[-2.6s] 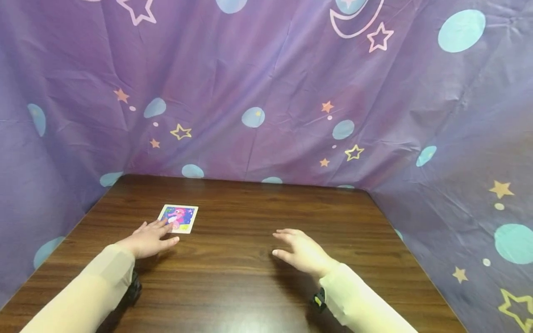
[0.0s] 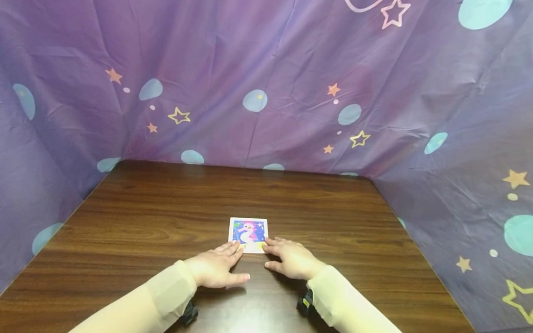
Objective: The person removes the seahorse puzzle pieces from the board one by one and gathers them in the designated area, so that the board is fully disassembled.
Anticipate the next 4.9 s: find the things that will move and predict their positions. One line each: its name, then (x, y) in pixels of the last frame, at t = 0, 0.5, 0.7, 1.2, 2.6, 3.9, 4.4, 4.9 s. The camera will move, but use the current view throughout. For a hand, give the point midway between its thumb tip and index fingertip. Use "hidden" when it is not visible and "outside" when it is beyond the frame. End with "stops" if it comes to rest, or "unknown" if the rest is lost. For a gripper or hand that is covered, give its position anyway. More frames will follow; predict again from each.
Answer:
seahorse puzzle board: (248, 235) (257, 242) (261, 244) stops
blue and green puzzle piece: (239, 225) (246, 231) (249, 233) stops
pink seahorse head puzzle piece: (249, 226) (257, 231) (261, 234) (260, 235) (260, 235) (260, 235) (260, 235) hidden
right hand: (272, 253) (282, 261) (286, 264) (286, 269) (288, 268) (266, 233) stops

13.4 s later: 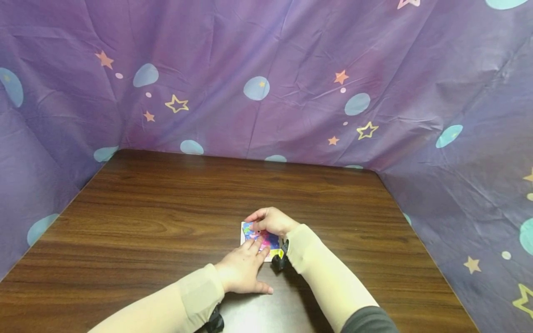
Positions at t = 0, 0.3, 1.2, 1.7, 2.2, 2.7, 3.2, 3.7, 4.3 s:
blue and green puzzle piece: (249, 227) (249, 227) (252, 220) (273, 213) (292, 213) (299, 216) (302, 217) (303, 219) hidden
right hand: (257, 225) (258, 226) (262, 216) (281, 209) (299, 209) (307, 212) (310, 214) (309, 212) (282, 212)

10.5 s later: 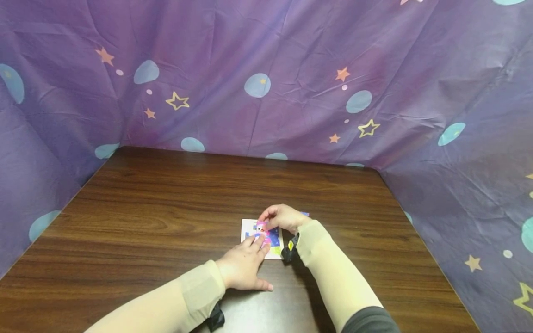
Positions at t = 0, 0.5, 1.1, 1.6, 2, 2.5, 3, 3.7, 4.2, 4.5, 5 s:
pink seahorse head puzzle piece: (261, 226) (261, 226) (261, 226) (259, 220) (260, 214) (279, 208) (311, 210) (322, 219) stops
right hand: (270, 224) (269, 224) (270, 224) (268, 219) (268, 213) (286, 205) (316, 206) (327, 214) (328, 216) (329, 215) (314, 209)

